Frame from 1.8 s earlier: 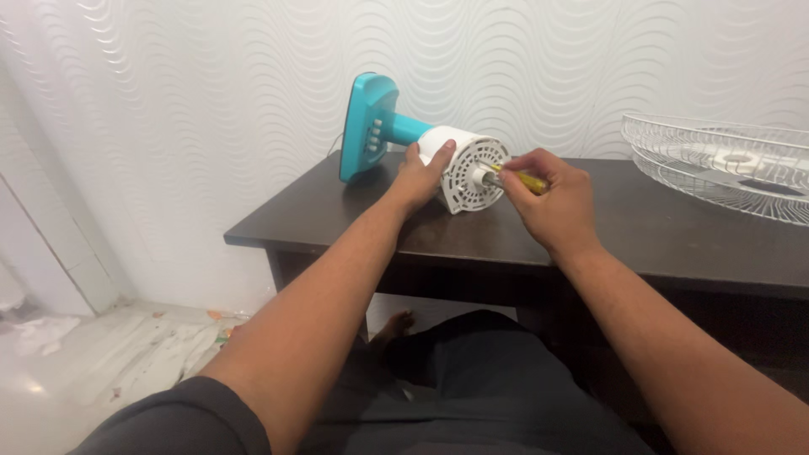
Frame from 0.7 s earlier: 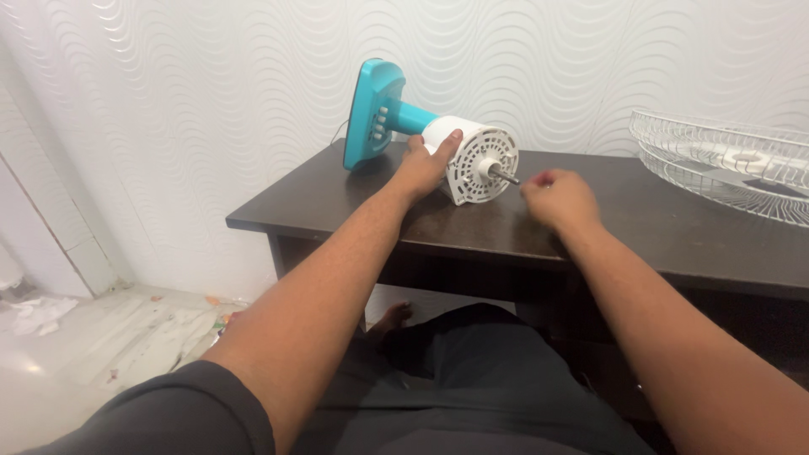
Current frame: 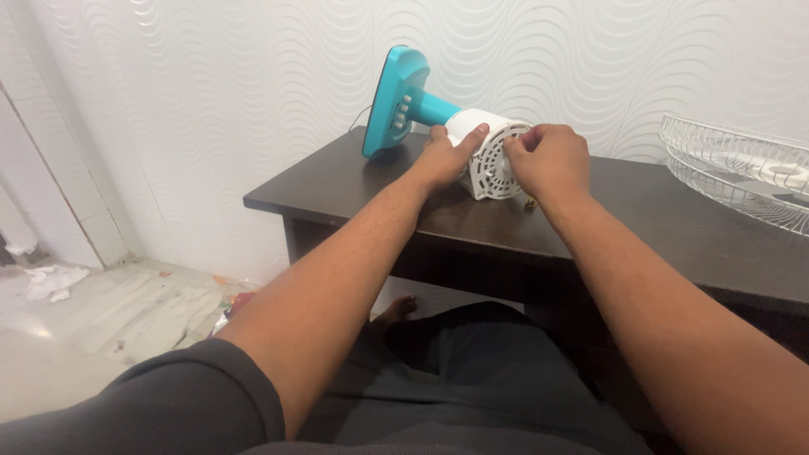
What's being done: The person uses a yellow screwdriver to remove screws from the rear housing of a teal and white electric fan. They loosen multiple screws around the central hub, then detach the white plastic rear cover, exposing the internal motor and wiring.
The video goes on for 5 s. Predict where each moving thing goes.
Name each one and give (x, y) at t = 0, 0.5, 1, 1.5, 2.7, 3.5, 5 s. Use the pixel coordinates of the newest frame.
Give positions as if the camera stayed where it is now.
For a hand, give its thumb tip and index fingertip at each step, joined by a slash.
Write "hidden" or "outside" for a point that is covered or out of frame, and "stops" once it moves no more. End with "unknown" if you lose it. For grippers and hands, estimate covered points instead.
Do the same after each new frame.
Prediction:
left hand: (483, 129)/(440, 134) (488, 129)/(444, 129) (494, 137)/(446, 131) stops
right hand: (508, 141)/(521, 149) (512, 147)/(525, 154) (518, 148)/(531, 148) (518, 145)/(531, 150) (521, 146)/(534, 148) stops

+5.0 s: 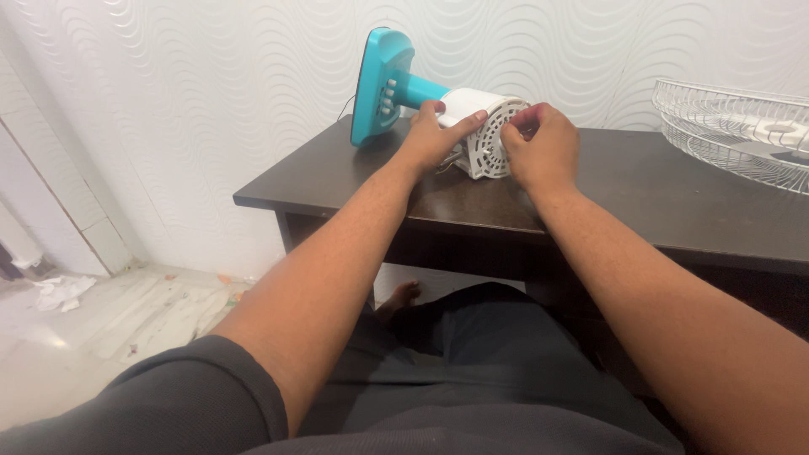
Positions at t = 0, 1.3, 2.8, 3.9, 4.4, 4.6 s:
left hand: (481, 116)/(437, 108) (483, 116)/(437, 107) (466, 126)/(427, 123) (445, 121)/(429, 115) (469, 162)/(440, 113) (466, 160)/(438, 121)
right hand: (507, 127)/(517, 127) (507, 122)/(515, 118) (538, 104)/(534, 104) (546, 84)/(550, 86) (532, 86)/(547, 93) (537, 85)/(552, 94)

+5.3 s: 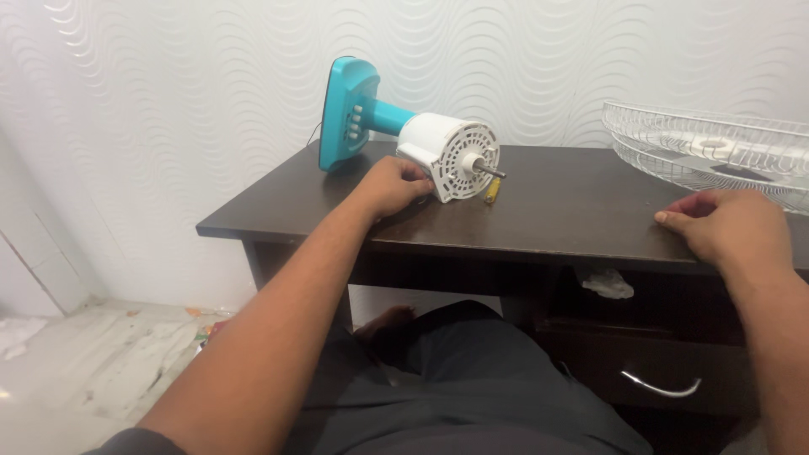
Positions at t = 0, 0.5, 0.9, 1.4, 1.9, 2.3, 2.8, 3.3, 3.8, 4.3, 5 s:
right hand: (662, 223)/(683, 221) (638, 252)/(664, 246) (609, 234)/(647, 229) (602, 228)/(643, 226) (600, 205)/(641, 209) (594, 204)/(639, 196) (513, 221)/(529, 199) (612, 209)/(657, 204) (610, 198)/(648, 214) (616, 194)/(653, 202) (610, 212)/(643, 195)

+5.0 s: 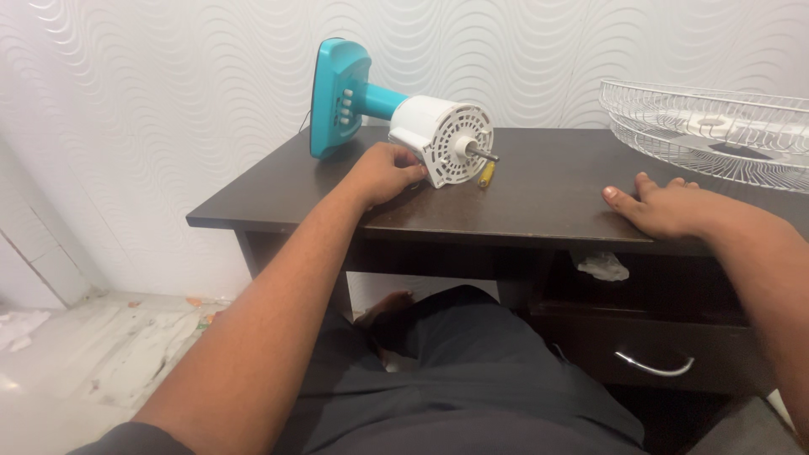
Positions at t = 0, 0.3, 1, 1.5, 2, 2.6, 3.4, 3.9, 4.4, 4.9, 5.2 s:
yellow screwdriver: (487, 173) (487, 173) (487, 173) (487, 173) (487, 173) (487, 173) (487, 178) (500, 145) (510, 154) (509, 154) (500, 150)
left hand: (425, 172)/(416, 172) (424, 172)/(415, 173) (423, 170)/(414, 173) (426, 173)/(418, 170) (425, 173)/(416, 173) (423, 175)/(414, 173) (405, 162)/(403, 160) (405, 115)/(405, 161) (430, 147)/(410, 168) (432, 150)/(410, 176) (439, 157)/(416, 176)
right hand: (608, 194)/(641, 176) (610, 198)/(641, 180) (603, 202)/(639, 187) (594, 198)/(636, 185) (591, 198)/(632, 186) (591, 197)/(630, 190) (485, 187)/(502, 175) (522, 137)/(509, 138) (501, 149)/(510, 150) (501, 145)/(508, 155) (502, 142)/(507, 157)

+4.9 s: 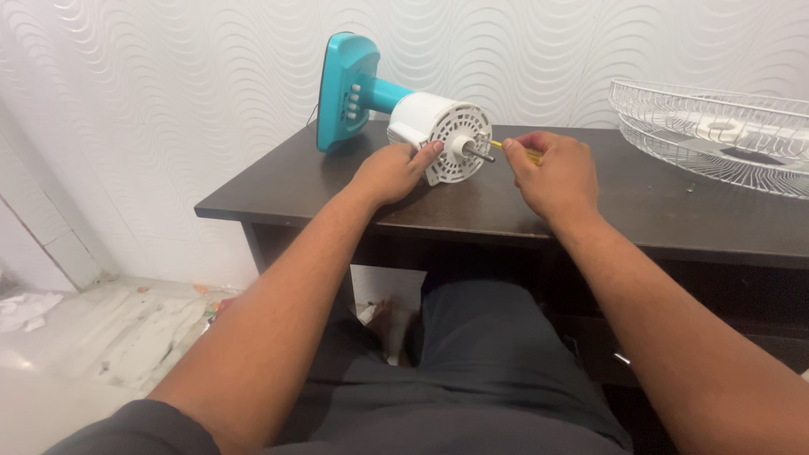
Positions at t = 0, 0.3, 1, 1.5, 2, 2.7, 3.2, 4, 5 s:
right hand: (508, 141)/(515, 152) (509, 138)/(513, 153) (521, 128)/(521, 151) (515, 131)/(517, 150) (515, 131)/(519, 151) (507, 142)/(510, 140) (508, 146)/(510, 139) (512, 139)/(507, 140) (512, 132)/(513, 142)

